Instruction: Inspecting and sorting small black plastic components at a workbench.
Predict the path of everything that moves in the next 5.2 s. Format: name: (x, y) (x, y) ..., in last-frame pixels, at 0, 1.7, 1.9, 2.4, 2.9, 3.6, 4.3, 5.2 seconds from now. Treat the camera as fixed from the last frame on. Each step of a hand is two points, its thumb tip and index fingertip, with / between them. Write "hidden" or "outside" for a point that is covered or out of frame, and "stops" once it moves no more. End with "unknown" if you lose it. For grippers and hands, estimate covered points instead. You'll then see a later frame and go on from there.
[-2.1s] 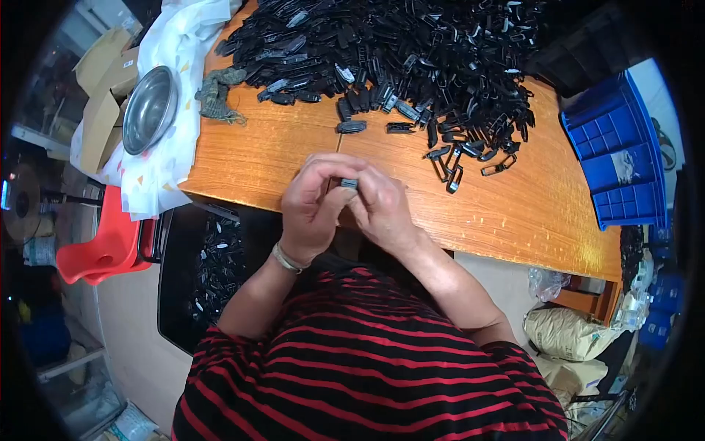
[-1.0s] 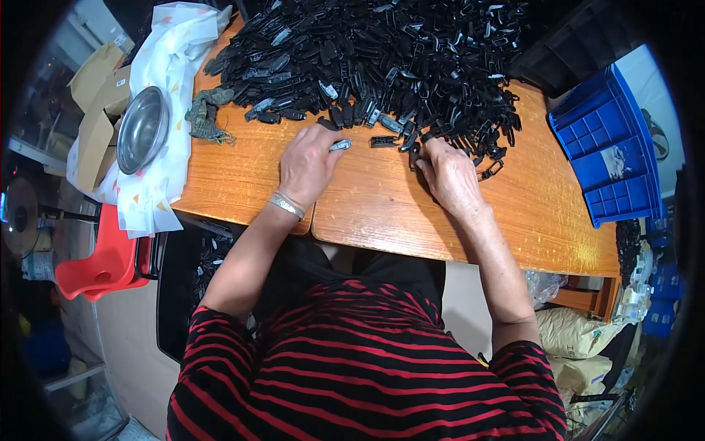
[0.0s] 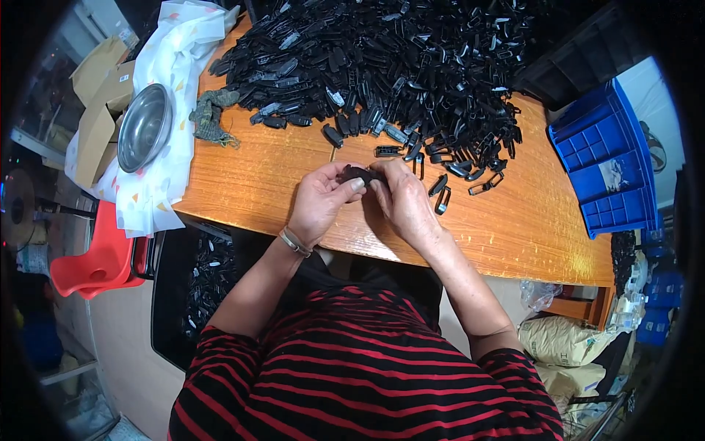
black oval plastic insert: (354, 174) (355, 177) (351, 178) (338, 196) hidden hidden hidden hidden
black plastic buckle frame: (372, 176) (366, 185) (364, 187) (342, 199) hidden hidden hidden hidden
black oval plastic insert: (333, 136) (333, 136) (333, 136) (333, 136) (333, 136) (328, 132) (352, 156) (353, 169)
black plastic buckle frame: (419, 165) (419, 165) (419, 165) (419, 165) (420, 164) (387, 168) (375, 159) (363, 178)
left hand: (356, 181)/(359, 169) (354, 184)/(355, 160) (351, 184)/(354, 163) (324, 173)/(344, 188) (222, 219)/(223, 213) (333, 135)/(326, 127) (349, 157)/(353, 147) (352, 172)/(359, 158)
right hand: (375, 182)/(375, 165) (364, 192)/(369, 176) (355, 197)/(363, 178) (326, 211)/(335, 179) (415, 170)/(423, 165) (372, 174)/(380, 156) (372, 170)/(379, 158) (355, 184)/(368, 164)

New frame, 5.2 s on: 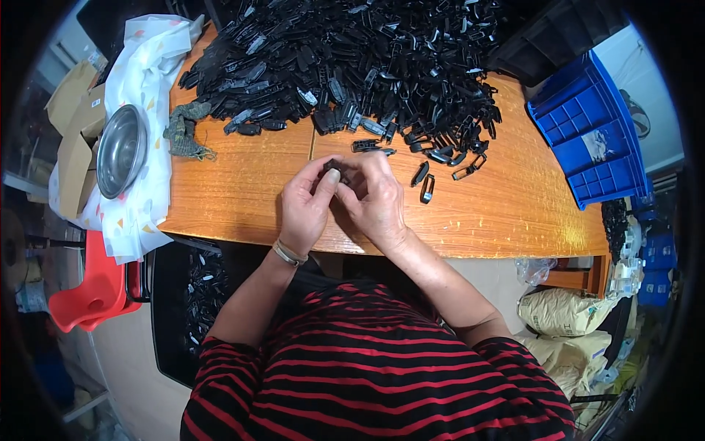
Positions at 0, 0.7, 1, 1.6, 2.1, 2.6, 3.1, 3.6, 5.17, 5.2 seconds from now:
black oval plastic insert: (333, 169) (352, 184) hidden hidden hidden hidden hidden hidden hidden hidden
black oval plastic insert: (365, 144) (365, 144) (365, 145) (354, 155) (337, 146) (338, 154) (336, 163) (343, 165) hidden hidden
black plastic buckle frame: (420, 174) (420, 174) (405, 170) (376, 161) (372, 164) (367, 156) (346, 169) (352, 174) hidden hidden
left hand: (333, 171)/(338, 155) (342, 159)/(359, 175) (365, 150)/(368, 141) (342, 152)/(348, 145) (343, 152)/(335, 134) (338, 156)/(339, 147) (338, 166)/(341, 157) (339, 173)/(339, 155) (304, 145)/(306, 155) (306, 143)/(306, 146)
right hand: (337, 182)/(348, 160) (336, 192)/(344, 162) (376, 171)/(384, 151) (383, 177)/(377, 167) (380, 176)/(382, 165) (375, 166)/(373, 151) (352, 176)/(353, 159) (354, 178)/(357, 159) (424, 187)/(430, 173) (421, 188)/(428, 174)

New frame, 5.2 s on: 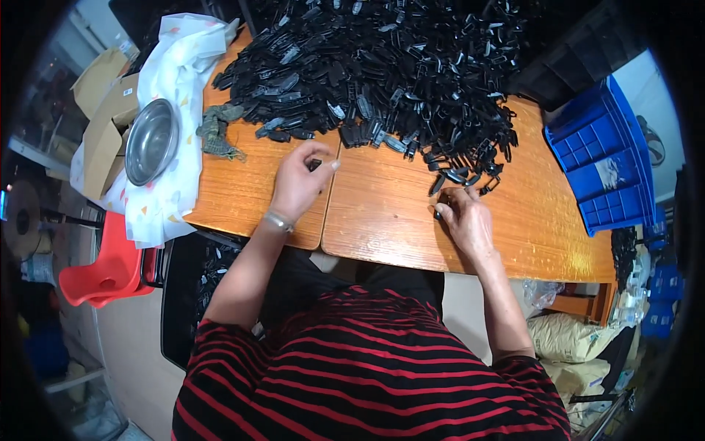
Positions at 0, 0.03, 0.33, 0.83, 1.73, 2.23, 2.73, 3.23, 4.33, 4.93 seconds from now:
black plastic buckle frame: (439, 211) (438, 208) (385, 192) (383, 192) (376, 163) (371, 171) (363, 184) (337, 206) hidden hidden
black oval plastic insert: hidden hidden (345, 139) (332, 157) (362, 171) (363, 167) (359, 179) (339, 201) hidden hidden
left hand: (328, 155)/(329, 164) (330, 153)/(330, 156) (335, 139)/(344, 128) (327, 155)/(323, 145) (359, 176)/(361, 163) (358, 173)/(361, 158) (358, 182)/(363, 168) (331, 182)/(346, 197) (214, 86)/(214, 84) (234, 15)/(221, 12)
right hand: (437, 203)/(444, 190) (435, 203)/(442, 190) (389, 201)/(393, 187) (380, 204)/(389, 191) (373, 176)/(377, 166) (373, 181)/(375, 166) (365, 190)/(375, 168) (332, 216)/(340, 186) (469, 79)/(471, 70) (498, 10)/(513, 6)

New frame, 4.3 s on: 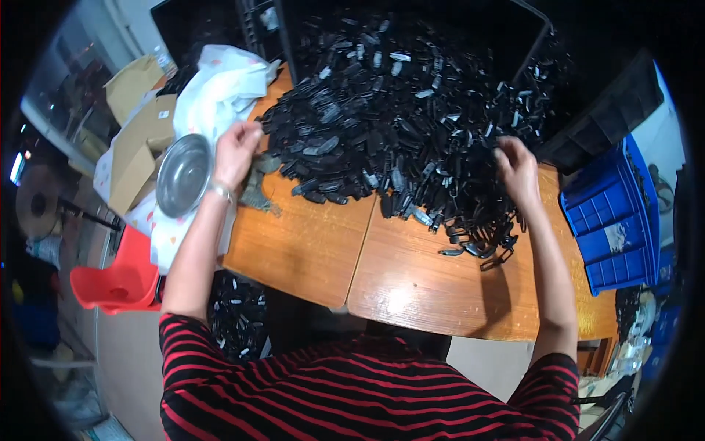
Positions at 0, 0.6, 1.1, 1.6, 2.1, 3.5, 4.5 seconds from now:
large black plastic crate: (402, 39) (402, 48) (399, 46) (405, 47) (405, 42) (413, 26) (413, 26)
left hand: (255, 131)/(255, 129) (276, 55)/(263, 49) (284, 52)/(272, 54) (275, 51)/(266, 53) (277, 52)/(267, 53) (310, 99)/(301, 87) (271, 186)/(269, 161)
right hand: (495, 150)/(497, 141) (526, 73)/(540, 67) (529, 55)/(536, 56) (529, 55)/(534, 54) (521, 77)/(533, 71) (440, 110)/(452, 102) (468, 111)/(483, 122)

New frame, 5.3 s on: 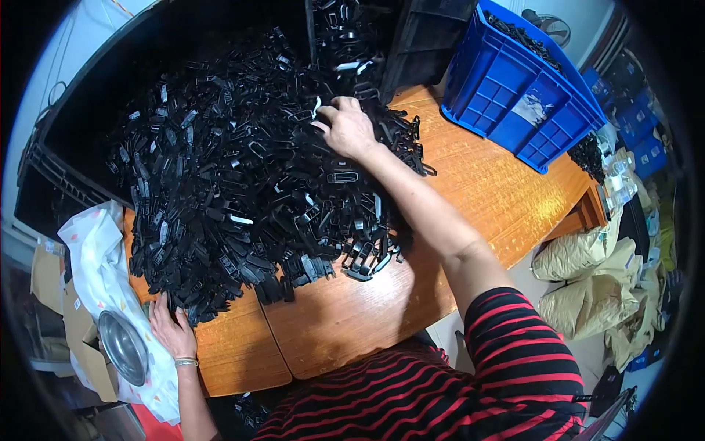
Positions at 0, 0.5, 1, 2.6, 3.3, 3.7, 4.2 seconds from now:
black plastic buckle frame: hidden hidden hidden hidden (331, 335) (335, 328) (340, 319)
left hand: (175, 311)/(161, 294) (171, 316)/(159, 297) (171, 316)/(159, 297) (297, 292)/(295, 271) (274, 325)/(272, 312) (306, 337)/(305, 327) (289, 341)/(292, 334)
right hand: (314, 123)/(319, 109) (382, 122)/(385, 116) (377, 121)/(378, 117) (325, 250)/(314, 221) (326, 267)/(308, 242) (333, 344)/(328, 333) (349, 316)/(346, 311)

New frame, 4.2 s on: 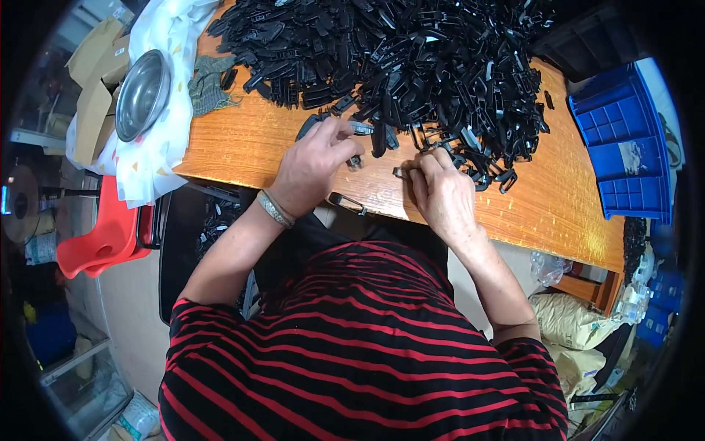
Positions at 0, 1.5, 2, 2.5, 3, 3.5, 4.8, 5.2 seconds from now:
black plastic buckle frame: (403, 172) (367, 172) hidden hidden hidden hidden hidden hidden
black plastic buckle frame: (347, 203) hidden hidden (351, 189) (373, 187) (361, 149) hidden hidden
black oval plastic insert: (306, 127) (306, 127) (306, 127) (306, 127) (307, 130) (337, 149) hidden hidden
left hand: (343, 155)/(356, 147) (353, 171)/(359, 155) (265, 178)/(276, 202) (300, 152)/(289, 132) (303, 141)/(296, 137) (335, 159)/(337, 135) (238, 213)/(237, 206) (342, 145)/(343, 128)
right hand: (416, 173)/(418, 165) (360, 178)/(366, 156) (334, 209)/(342, 172) (357, 202)/(352, 179) (385, 189)/(370, 172) (364, 166)/(367, 149) (371, 172)/(375, 154) (390, 146)/(397, 130)

